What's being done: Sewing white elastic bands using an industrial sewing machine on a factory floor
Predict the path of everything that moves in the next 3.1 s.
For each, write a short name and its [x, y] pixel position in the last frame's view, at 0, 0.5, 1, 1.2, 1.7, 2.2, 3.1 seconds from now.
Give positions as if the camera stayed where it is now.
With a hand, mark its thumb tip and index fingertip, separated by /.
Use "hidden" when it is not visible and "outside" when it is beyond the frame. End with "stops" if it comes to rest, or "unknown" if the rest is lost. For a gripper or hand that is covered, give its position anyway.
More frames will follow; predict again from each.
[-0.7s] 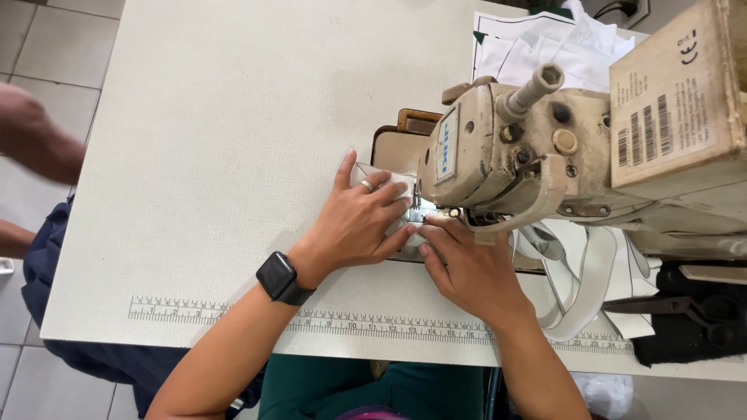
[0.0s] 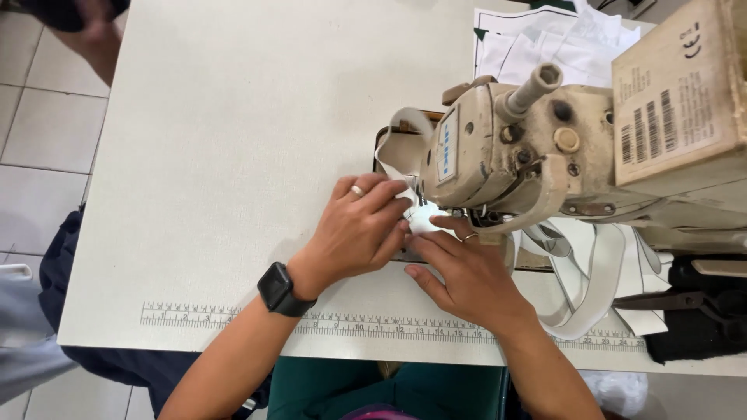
white elastic band loop: [403, 161] [397, 175] [390, 156] [392, 158] [372, 156] [293, 154] [274, 201]
black scissors: [685, 302] [685, 302] [685, 302] [685, 302] [685, 302] [685, 302] [527, 343]
left hand: [408, 226]/[408, 210] [411, 246]/[404, 228] [400, 219]/[408, 194] [399, 213]/[409, 192] [378, 201]/[384, 182] [336, 208]/[332, 213] [328, 229]/[333, 233]
right hand: [410, 268]/[410, 247] [427, 249]/[427, 227] [421, 245]/[423, 216] [418, 255]/[417, 229] unknown

